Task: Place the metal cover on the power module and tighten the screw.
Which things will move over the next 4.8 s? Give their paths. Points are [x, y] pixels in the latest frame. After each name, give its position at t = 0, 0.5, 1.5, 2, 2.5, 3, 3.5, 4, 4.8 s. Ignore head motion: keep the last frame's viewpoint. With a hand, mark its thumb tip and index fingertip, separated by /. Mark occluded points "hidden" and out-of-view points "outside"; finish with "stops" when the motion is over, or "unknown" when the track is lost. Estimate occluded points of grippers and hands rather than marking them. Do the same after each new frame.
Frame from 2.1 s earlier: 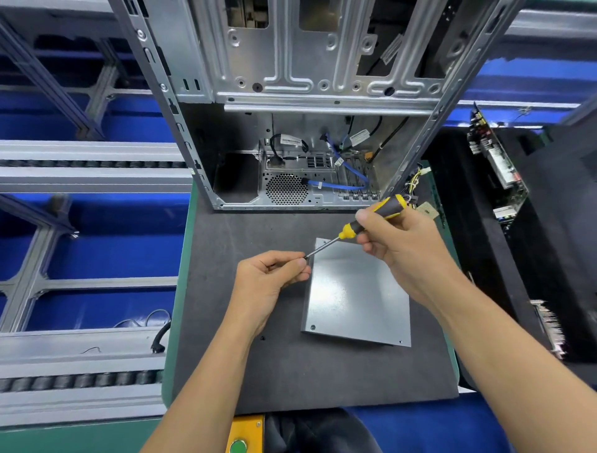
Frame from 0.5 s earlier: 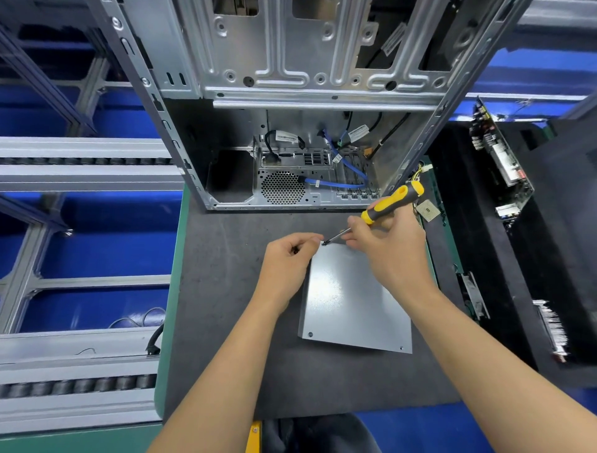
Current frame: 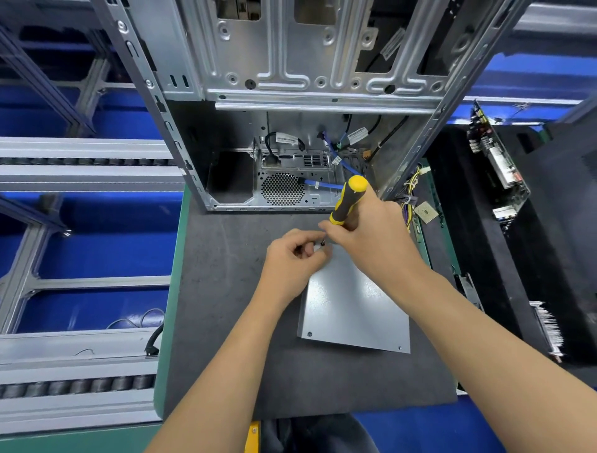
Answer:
yellow and black screwdriver: [343, 207] [341, 217] [336, 220] [340, 206] [346, 222] [343, 220] [344, 221] [344, 223] [383, 243]
left hand: [323, 248]/[327, 240] [326, 245]/[328, 241] [327, 247]/[326, 241] [281, 242]/[290, 240] [292, 249]/[299, 241] [293, 247]/[294, 246] [298, 249]/[302, 242] [301, 242]/[307, 242] [316, 246]/[315, 236]
right hand: [321, 222]/[343, 211] [329, 203]/[345, 200] [339, 196]/[350, 204] [340, 216]/[335, 205] [335, 205]/[353, 207] [330, 206]/[354, 201] [330, 207]/[358, 200] [328, 209]/[349, 203] [405, 217]/[410, 251]

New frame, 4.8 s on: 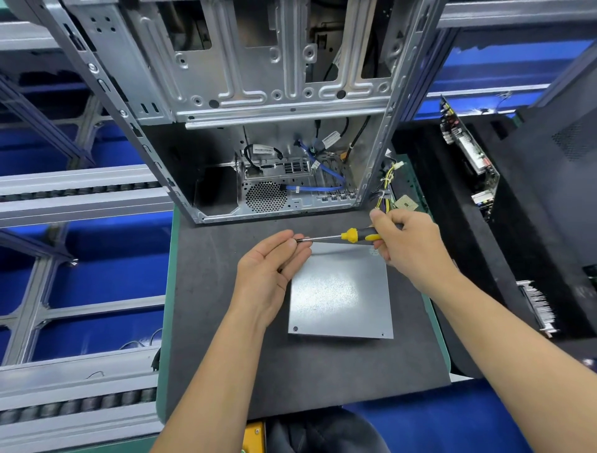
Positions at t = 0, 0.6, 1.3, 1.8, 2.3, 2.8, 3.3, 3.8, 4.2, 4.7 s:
yellow and black screwdriver: [356, 235] [390, 213] [438, 217] [430, 210] [409, 207] [404, 217] [399, 215] [400, 225] [398, 221] [402, 219]
small black screw: [298, 241] [333, 242] [375, 248] stops
left hand: [294, 245]/[293, 235] [330, 244]/[328, 236] [388, 267]/[374, 235] [388, 271]/[369, 245] [376, 248]/[368, 247] [375, 247]/[371, 250] [379, 252]/[370, 247] [371, 246]/[373, 239] [323, 252]/[328, 230] [328, 257]/[334, 242]
right hand: [374, 209]/[382, 240] [392, 198]/[401, 200] [429, 206]/[428, 219] [416, 205]/[417, 214] [383, 216]/[405, 219] [394, 203]/[406, 202] [392, 217]/[391, 202] [390, 217]/[401, 202] [408, 208]/[395, 208] [407, 216]/[403, 204]

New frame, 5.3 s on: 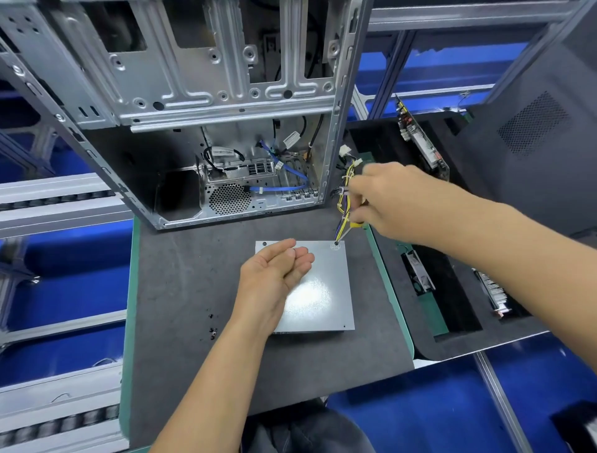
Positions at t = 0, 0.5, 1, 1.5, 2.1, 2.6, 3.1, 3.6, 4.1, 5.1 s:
yellow and black screwdriver: [354, 222] [370, 218] [368, 236] [365, 225] [402, 281] [408, 290] [403, 295] [384, 300] [365, 321] [365, 312]
small black screw: hidden hidden [308, 242] [305, 237] [348, 304] [350, 323] [349, 326] hidden hidden [346, 328]
left hand: [293, 253]/[297, 246] [301, 251]/[304, 248] [301, 246]/[310, 241] [298, 240]/[305, 237] [346, 311]/[350, 291] [351, 327]/[352, 301] [346, 330]/[348, 307] [345, 326]/[349, 316] [342, 327]/[347, 315] [347, 327]/[347, 315]
right hand: [352, 209]/[362, 206] [362, 224]/[366, 214] [373, 230]/[379, 234] [373, 211]/[383, 216] [398, 267]/[389, 278] [391, 286]/[395, 291] [383, 293]/[394, 297] [351, 311]/[375, 301] [350, 306]/[371, 297] [379, 306]/[370, 301]

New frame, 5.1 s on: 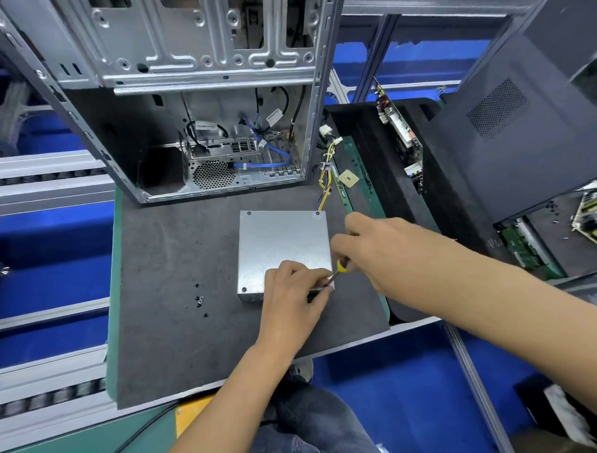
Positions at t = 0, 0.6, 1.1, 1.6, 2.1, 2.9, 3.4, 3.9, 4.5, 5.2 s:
yellow and black screwdriver: [343, 265] [345, 269] [336, 277] [363, 264] [369, 259] [367, 257] [361, 259] [357, 263] [344, 264] [346, 273]
right hand: [356, 259]/[347, 255] [353, 256]/[346, 257] [338, 269]/[347, 253] [368, 247]/[372, 256] [374, 237]/[381, 245] [367, 257]/[372, 249] [367, 261]/[363, 255] [365, 264]/[361, 259] [339, 265]/[340, 253] [334, 259]/[361, 251]

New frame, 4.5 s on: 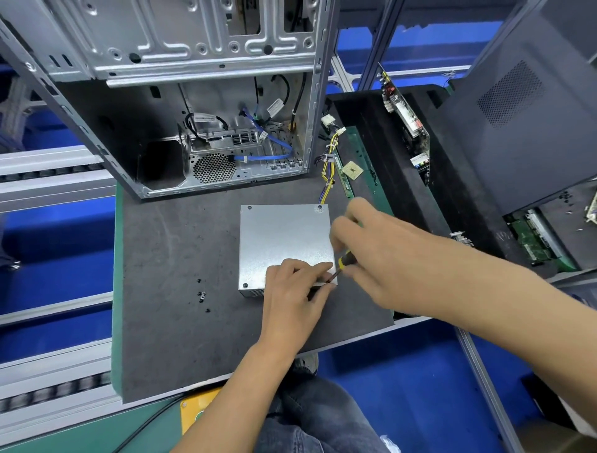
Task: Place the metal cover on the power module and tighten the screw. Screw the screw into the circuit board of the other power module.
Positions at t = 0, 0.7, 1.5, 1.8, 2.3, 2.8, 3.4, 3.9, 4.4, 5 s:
yellow and black screwdriver: [346, 261] [348, 269] [346, 265] [350, 264] [353, 260] [357, 259] [267, 295] [230, 340] [278, 296] [319, 283]
left hand: [329, 283]/[327, 269] [329, 283]/[328, 271] [329, 284]/[328, 273] [328, 283]/[327, 267] [332, 280]/[327, 263] [332, 280]/[330, 259] [197, 337]/[199, 332] [207, 409]/[184, 413] [219, 367]/[214, 373] [296, 285]/[309, 290]
right hand: [341, 262]/[342, 249] [335, 256]/[363, 247] [345, 252]/[359, 247] [341, 251]/[356, 240] [342, 270]/[345, 248] [357, 245]/[368, 234] [264, 305]/[259, 320] [219, 350]/[226, 364] [274, 299]/[260, 311] [309, 301]/[297, 297]

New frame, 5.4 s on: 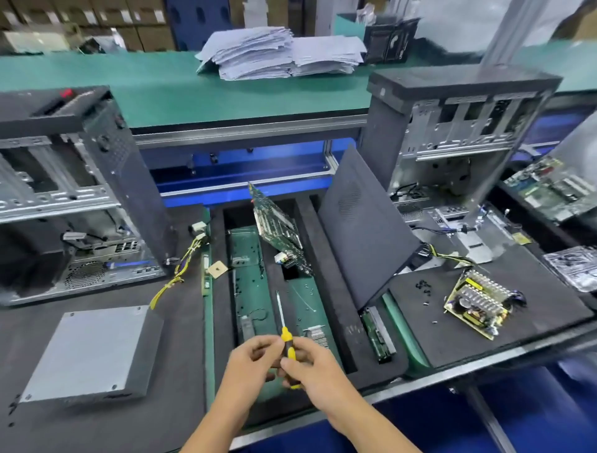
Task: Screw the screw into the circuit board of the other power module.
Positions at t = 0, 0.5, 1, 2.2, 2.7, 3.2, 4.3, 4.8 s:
yellow and black screwdriver: [287, 340] [296, 344] [301, 344] [304, 334] [295, 338] hidden [310, 342] [310, 342]
power supply circuit board with cables: [481, 302] [481, 302] [481, 302] [481, 302] [481, 302] [218, 354] [229, 349] [232, 354]
left hand: [281, 343]/[285, 344] [287, 347]/[291, 345] [290, 346]/[297, 347] [228, 340]/[235, 341] [168, 346]/[175, 350] [210, 308]/[212, 313] [246, 402]/[204, 334] [239, 382]/[216, 342]
right hand: [282, 359]/[275, 345] [289, 364]/[284, 350] [300, 364]/[291, 351] [299, 350]/[297, 337] [295, 352]/[297, 339] [259, 294]/[254, 269] [338, 285]/[332, 253] [262, 296]/[261, 304]

